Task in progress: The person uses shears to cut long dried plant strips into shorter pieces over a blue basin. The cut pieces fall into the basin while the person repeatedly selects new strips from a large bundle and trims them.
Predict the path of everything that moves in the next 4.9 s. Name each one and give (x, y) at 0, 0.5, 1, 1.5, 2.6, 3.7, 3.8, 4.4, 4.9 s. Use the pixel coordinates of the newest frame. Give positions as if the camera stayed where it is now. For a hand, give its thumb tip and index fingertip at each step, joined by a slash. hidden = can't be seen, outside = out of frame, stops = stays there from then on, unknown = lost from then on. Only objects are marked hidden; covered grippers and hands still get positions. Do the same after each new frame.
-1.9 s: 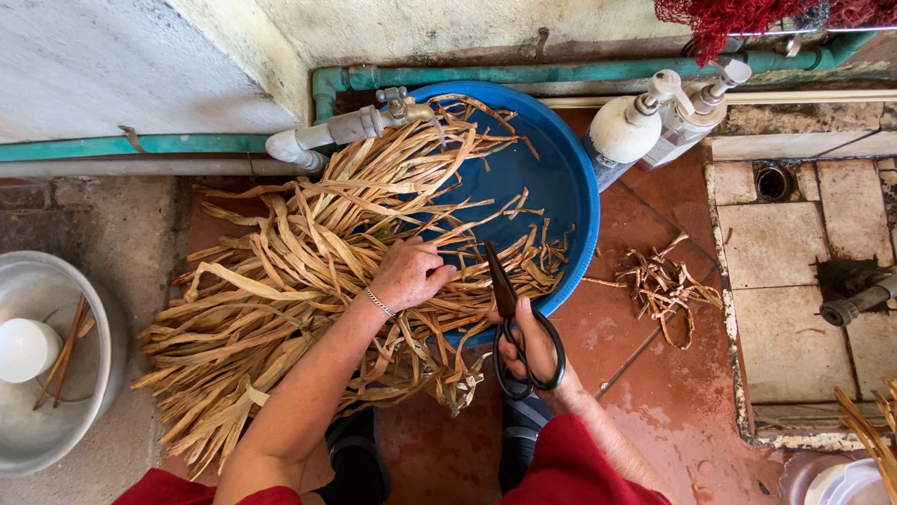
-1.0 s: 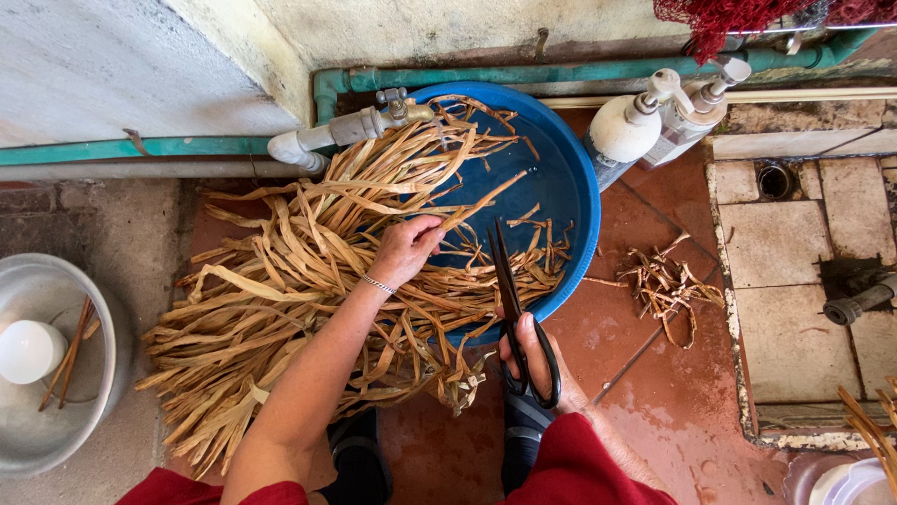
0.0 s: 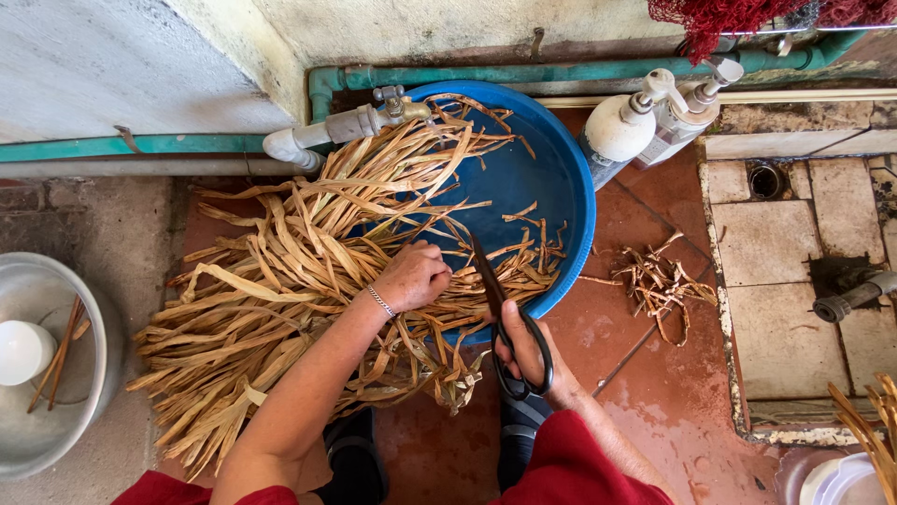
black metal shears: (506, 317) (500, 329) (481, 308) (477, 318) (475, 315) (486, 306) (499, 298) (462, 329) (494, 319)
left hand: (446, 276)/(441, 282) (416, 232)/(410, 221) (426, 251)/(424, 243) (421, 251)/(421, 243) (408, 243)/(404, 243) (406, 246)/(404, 241) (407, 248)/(403, 243) (446, 229)/(446, 239) (435, 237)/(427, 235)
right hand: (513, 303)/(487, 322) (497, 314)/(482, 335) (480, 307)/(477, 329) (473, 316)/(474, 332) (480, 307)/(459, 319) (487, 303)/(472, 314) (503, 298)/(486, 309) (451, 345)/(466, 322) (495, 316)/(477, 320)

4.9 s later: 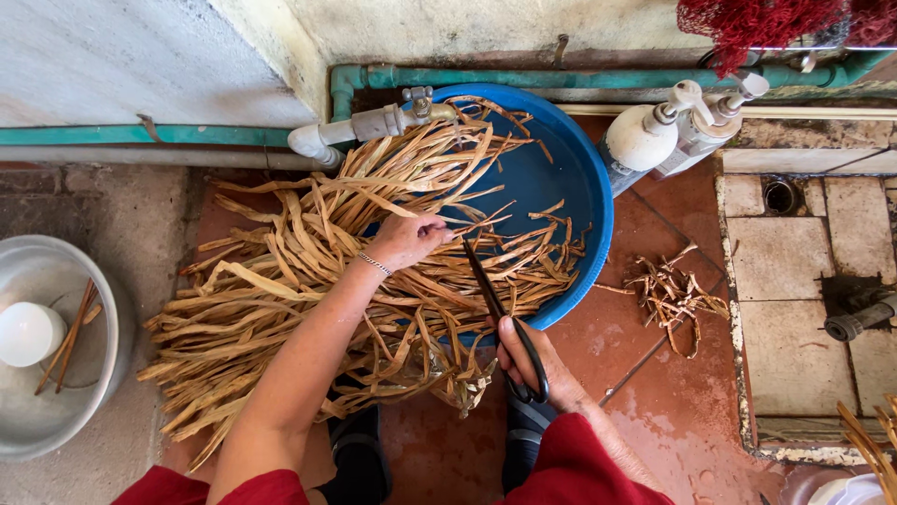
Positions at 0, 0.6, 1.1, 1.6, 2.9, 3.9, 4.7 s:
black metal shears: (505, 323) (505, 304) (502, 302) (500, 311) (506, 309) (511, 312) (506, 320)
left hand: (447, 238)/(439, 235) (444, 237)/(441, 234) (446, 247)/(439, 239) (443, 247)/(434, 230) (447, 258)/(447, 252) (453, 192)/(442, 200) (450, 270)/(452, 273)
right hand: (506, 320)/(487, 323) (511, 306)/(507, 341) (503, 302)/(501, 335) (500, 307)/(496, 333) (505, 304)/(492, 322) (529, 292)/(487, 312) (524, 295)/(482, 319)

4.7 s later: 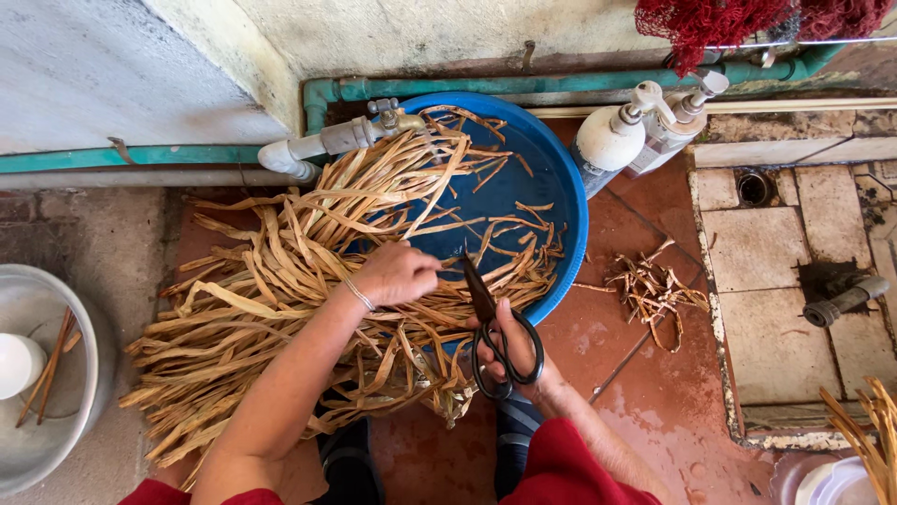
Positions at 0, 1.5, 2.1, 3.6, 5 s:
black metal shears: (491, 324) (491, 303) (514, 300) (601, 333) (556, 350)
handful of cut strip ends: hidden hidden (538, 229) (541, 240) (653, 259)
left hand: (433, 278)/(436, 281) (426, 244)/(426, 233) (431, 244)/(430, 233) (519, 268)/(545, 186) (635, 265)/(655, 237)
right hand: (506, 299)/(468, 325) (489, 295)/(474, 305) (531, 296)/(496, 288) (610, 332)/(582, 325) (566, 348)/(546, 346)

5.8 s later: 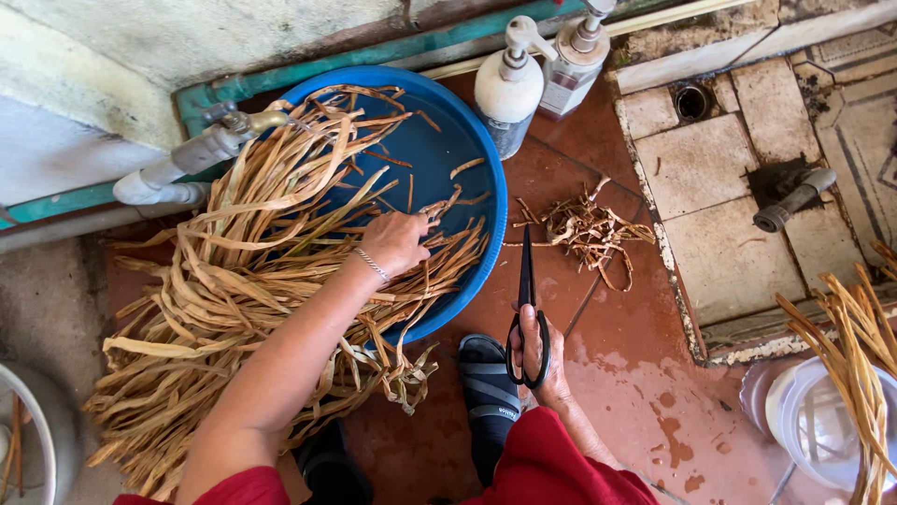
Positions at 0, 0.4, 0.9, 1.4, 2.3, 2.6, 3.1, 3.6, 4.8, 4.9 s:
black metal shears: (527, 309) hidden hidden hidden (481, 308) (457, 323) (456, 327) (457, 326) (467, 348) (463, 339)
small bunch of cut strip ends: (437, 209) (441, 168) (476, 155) (598, 189) hidden hidden hidden hidden hidden hidden
short cut strip piece: hidden hidden hidden hidden (399, 201) (399, 201) (390, 202) (399, 190) (560, 173) (578, 173)
left hand: (432, 251)/(424, 244) (439, 181)/(425, 188) (484, 170)/(474, 163) (596, 198)/(599, 186) (398, 309)/(394, 296) (395, 235)/(381, 239) (369, 214)/(364, 210) (396, 201)/(390, 199) (534, 188)/(538, 174) (563, 203)/(575, 178)

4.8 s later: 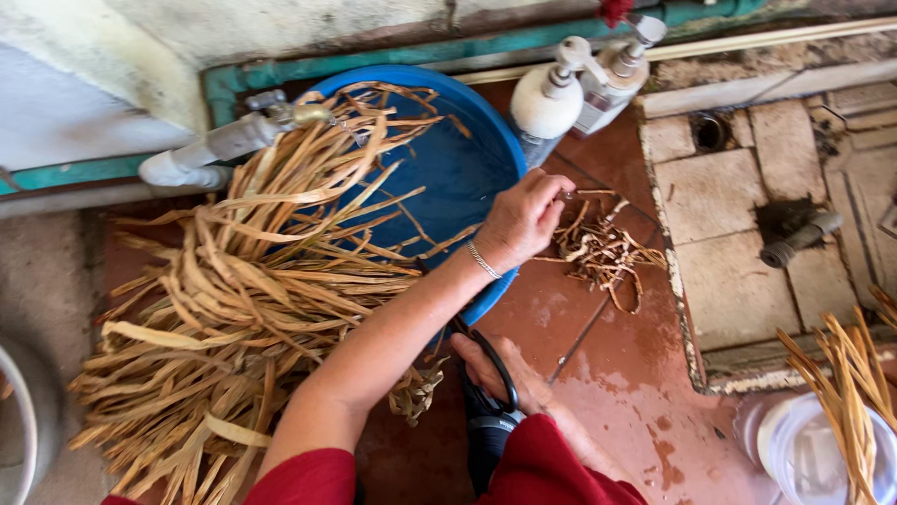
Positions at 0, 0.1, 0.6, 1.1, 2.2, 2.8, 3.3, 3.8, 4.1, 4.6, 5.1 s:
black metal shears: (476, 358) (472, 347) (468, 327) (493, 314) (577, 336) (552, 345) stops
large bundle of dried plant strips: (255, 292) (255, 292) (255, 292) (255, 292) (255, 292) (282, 316) (281, 305) (296, 297) (295, 317) (293, 329) (309, 323)
left hand: (557, 204)/(564, 191) (583, 222)/(599, 199) (346, 106)/(326, 106) (316, 77)/(299, 98) (266, 202)/(216, 145) (294, 204)/(275, 154) (330, 212)/(297, 154) (316, 210)/(310, 206) (315, 222)/(309, 219) (337, 255)/(329, 230) (371, 277)/(347, 246)
right hand: (469, 349)/(473, 379) (468, 348)/(474, 379) (465, 327)/(476, 361) (490, 312)/(492, 334) (573, 352)/(586, 334) (398, 366)/(383, 345) (335, 293)/(339, 237) (339, 273)/(346, 257) (343, 233)/(351, 229) (369, 219)/(371, 216) (451, 419)/(484, 390)

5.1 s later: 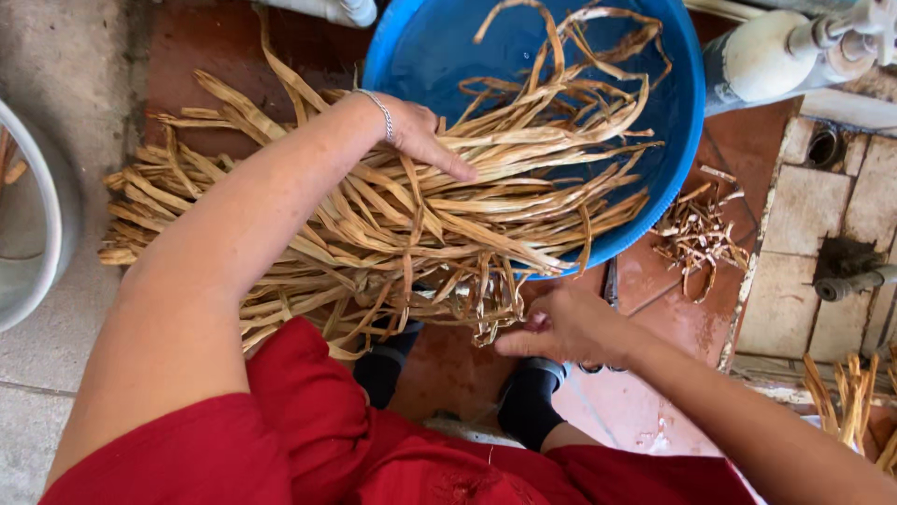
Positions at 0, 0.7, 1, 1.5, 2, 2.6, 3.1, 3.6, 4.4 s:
large bundle of dried plant strips: (378, 210) (362, 216) (292, 144) (355, 146) (359, 138) (370, 128) (376, 151) (377, 167) (336, 115)
left hand: (469, 184)/(429, 138) (438, 230)/(428, 160) (340, 187)/(327, 97) (443, 172)/(475, 125) (457, 172)/(488, 124) (465, 148)/(485, 103) (415, 195)/(409, 73) (438, 286)/(451, 190) (366, 139)/(422, 135)
right hand: (509, 350)/(536, 330) (425, 244)/(404, 231) (334, 222)/(315, 177) (457, 135)/(449, 126) (527, 148)/(505, 133) (529, 149)/(539, 120) (516, 169)/(512, 154) (514, 159)/(470, 133) (482, 116)/(449, 115)

